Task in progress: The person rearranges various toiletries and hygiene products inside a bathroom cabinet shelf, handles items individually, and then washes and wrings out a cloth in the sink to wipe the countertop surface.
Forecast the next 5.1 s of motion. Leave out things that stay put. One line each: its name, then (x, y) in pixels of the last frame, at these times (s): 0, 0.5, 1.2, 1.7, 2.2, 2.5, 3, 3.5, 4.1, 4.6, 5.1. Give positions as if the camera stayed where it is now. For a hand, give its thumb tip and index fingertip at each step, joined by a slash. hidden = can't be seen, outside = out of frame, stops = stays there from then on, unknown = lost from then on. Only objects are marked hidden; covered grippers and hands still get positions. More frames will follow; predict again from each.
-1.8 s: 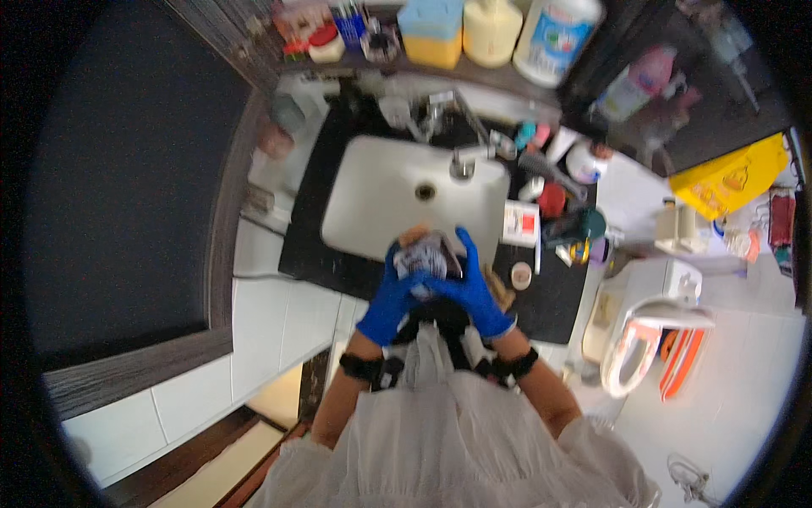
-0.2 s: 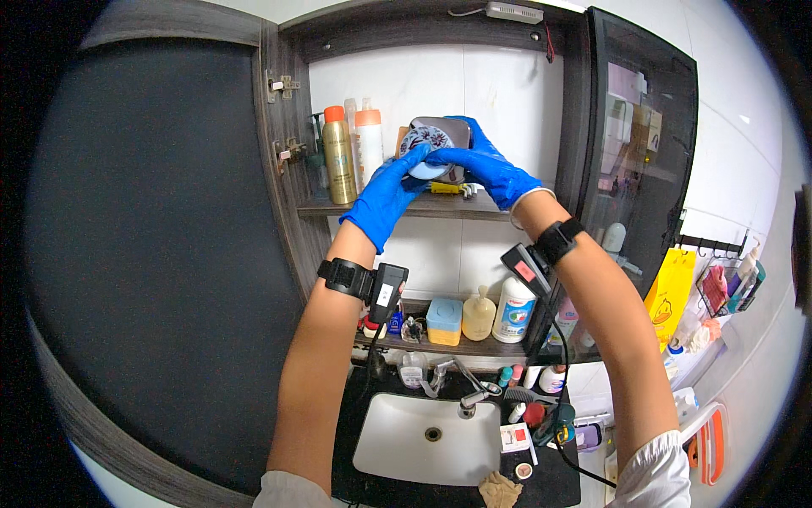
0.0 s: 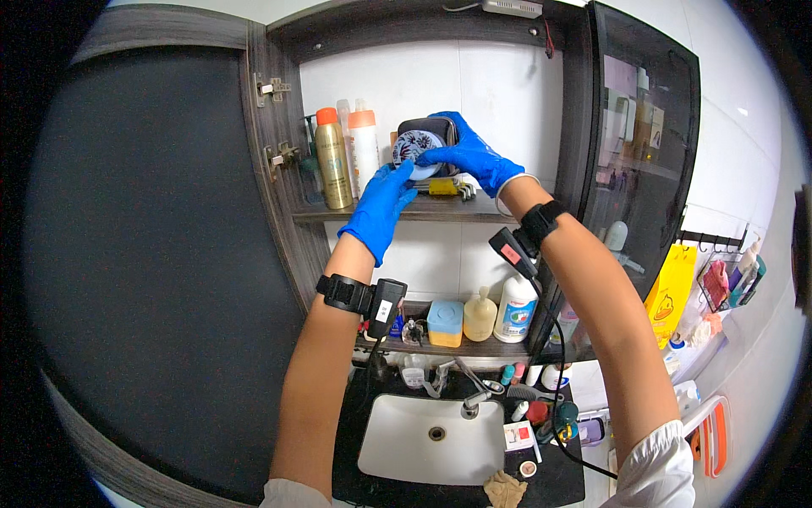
stack of makeup compacts (round blue patterned and dark square cases): (422, 149) (422, 160) (409, 165) (410, 168) (409, 169) (406, 169) (401, 171) hidden hidden hidden hidden
small round white jar with pinkish top: (528, 469) (528, 469) (528, 469) (528, 469) (528, 469) (528, 469) (528, 469) (528, 469) (528, 469) (523, 456) (545, 471)
left hand: (408, 163)/(416, 160) (374, 186)/(371, 169) (399, 191)/(392, 160) (408, 196)/(395, 163) (402, 196)/(392, 165) (402, 196)/(392, 165) (400, 195)/(389, 169) (373, 296)/(357, 264) outside outside/(471, 501) (489, 504)/(496, 483)
right hand: (422, 159)/(431, 124) (419, 171)/(424, 131) (406, 181)/(409, 138) (407, 189)/(413, 143) (417, 193)/(424, 137) (436, 159)/(439, 139) (442, 162)/(448, 160) (523, 298)/(521, 295) (523, 470)/(524, 459) (521, 463)/(517, 456) (546, 474)/(538, 466)

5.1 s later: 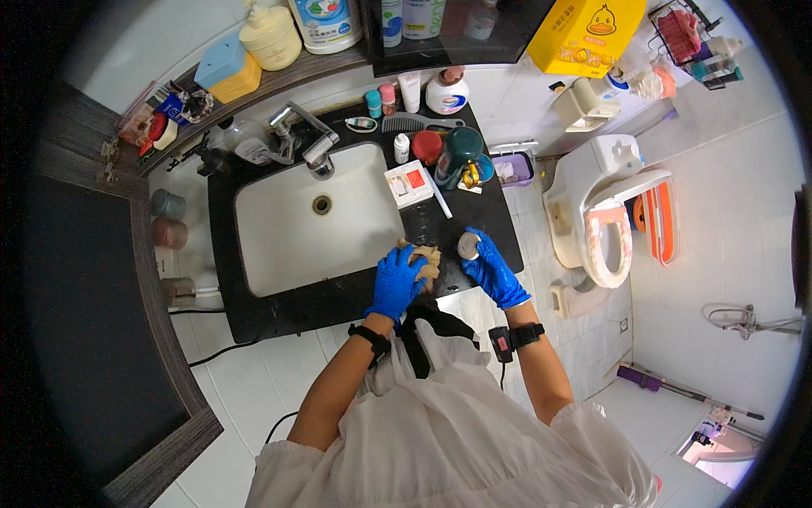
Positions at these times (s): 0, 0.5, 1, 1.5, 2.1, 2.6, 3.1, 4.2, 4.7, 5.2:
white boxes with red label: (409, 184) (409, 184) (409, 184) (407, 183) (411, 183) (422, 232) (364, 239) (388, 229) (420, 220) (421, 209)
small round white jar with pinkish top: (468, 245) (477, 231) (490, 247) (479, 200) (491, 218) stops
tan cleaning cloth: (422, 263) (405, 228) (429, 248) (433, 262) stops
left hand: (425, 285)/(425, 257) (404, 248)/(392, 230) (430, 261)/(428, 238) (399, 186)/(390, 180) (399, 180)/(398, 179) (406, 219)/(407, 213) (345, 227)/(367, 215) (365, 282)/(333, 211) (300, 254)/(343, 218) (272, 258)/(332, 231)
right hand: (482, 241)/(472, 228) (478, 243)/(470, 231) (489, 254)/(484, 241) (468, 215)/(479, 191) (481, 229)/(498, 210) (429, 228)/(442, 205) (371, 238)/(372, 206) (416, 253)/(401, 206) (441, 233)/(422, 202) (425, 247)/(431, 127)

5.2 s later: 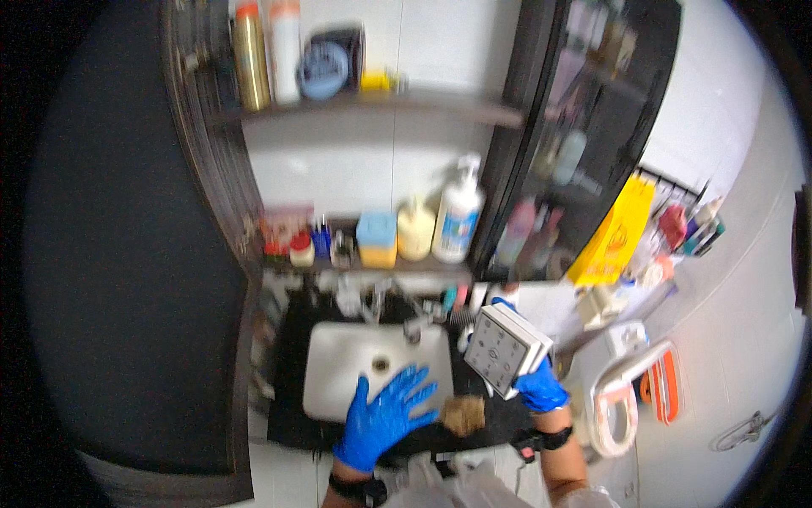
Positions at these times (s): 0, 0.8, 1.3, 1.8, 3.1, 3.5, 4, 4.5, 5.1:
white boxes with red label: (505, 349) (446, 78) (442, 75) (442, 74) (440, 67) stops
round rose-gold compact with glossy lid: (555, 325) (555, 325) (555, 325) (555, 325) (555, 325) (555, 325) (555, 325) (547, 335) (532, 345)
left hand: (363, 370)/(415, 363) (341, 384)/(388, 368) unknown
right hand: (507, 370)/(510, 303) (448, 105)/(433, 61) (426, 83)/(434, 60) (445, 88)/(453, 66) (445, 78)/(456, 47) (539, 278)/(536, 268) (518, 369)/(534, 346) (505, 363)/(524, 337) (510, 362)/(526, 335)

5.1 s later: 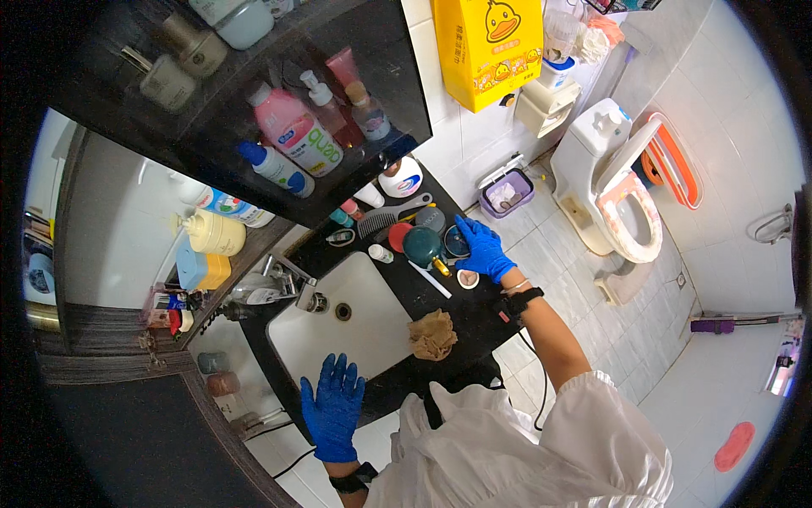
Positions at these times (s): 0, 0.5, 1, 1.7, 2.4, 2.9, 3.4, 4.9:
round rose-gold compact with glossy lid: (458, 241) (461, 246) (473, 233) (527, 203) (59, 127) (108, 81) hidden hidden
left hand: (302, 380)/(330, 356) (301, 388)/(327, 365) (309, 381)/(335, 358) (312, 368)/(337, 350) (298, 370)/(325, 346) (292, 378)/(319, 354) (292, 380)/(315, 359) (341, 400)/(353, 381)
right hand: (456, 258)/(458, 217) (439, 238)/(418, 206) (461, 248)/(454, 217) (506, 220)/(529, 176) unknown

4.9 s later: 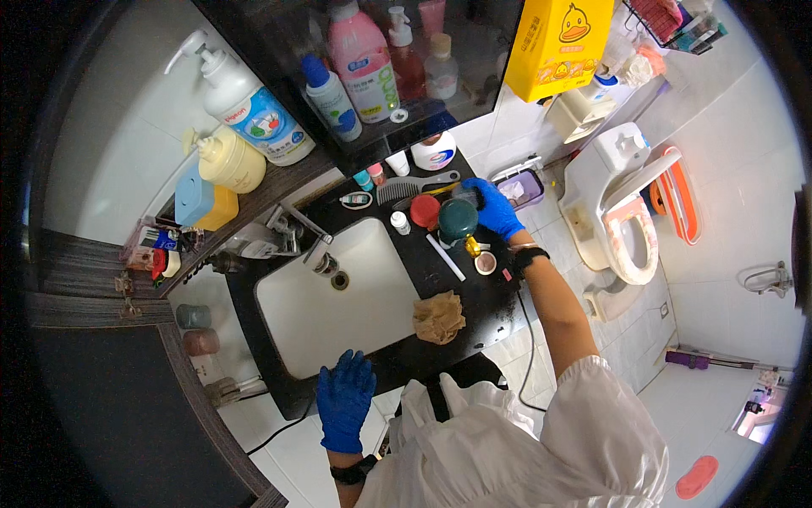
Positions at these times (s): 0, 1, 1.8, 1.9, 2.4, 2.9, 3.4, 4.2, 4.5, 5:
round powder jar with dark gray lid: (466, 198) (398, 360) (336, 373) (339, 380) (354, 387) (322, 380) hidden hidden hidden hidden
left hand: (336, 375)/(351, 356) (326, 353)/(370, 330) (315, 367)/(351, 334) (323, 364)/(352, 328) (324, 380)/(358, 339) (282, 384)/(330, 341) (262, 407)/(315, 358) (261, 396)/(304, 364) outside outside
right hand: (465, 211)/(467, 186) (401, 383)/(379, 320) (309, 407)/(315, 359) (304, 406)/(316, 365) (321, 365)/(327, 359) (322, 427)/(288, 386) unknown

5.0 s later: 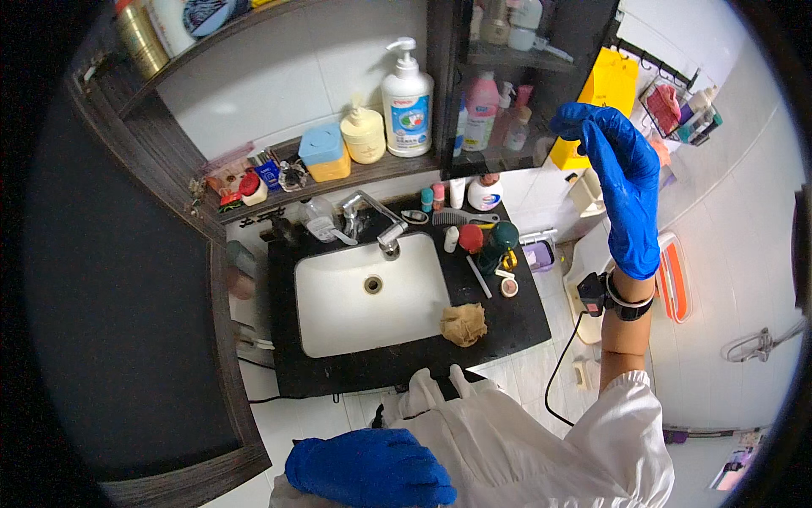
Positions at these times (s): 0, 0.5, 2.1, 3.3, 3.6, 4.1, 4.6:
red and orange round container: (471, 237) (471, 237) (492, 256) (584, 249) (588, 241) outside outside
left hand: outside/(439, 498) (395, 471)/(416, 440) (420, 376)/(418, 367) outside outside outside outside
right hand: (588, 132)/(571, 115) (555, 212)/(550, 202) (478, 232)/(475, 233) (567, 263)/(578, 231) (562, 259)/(572, 213) unknown

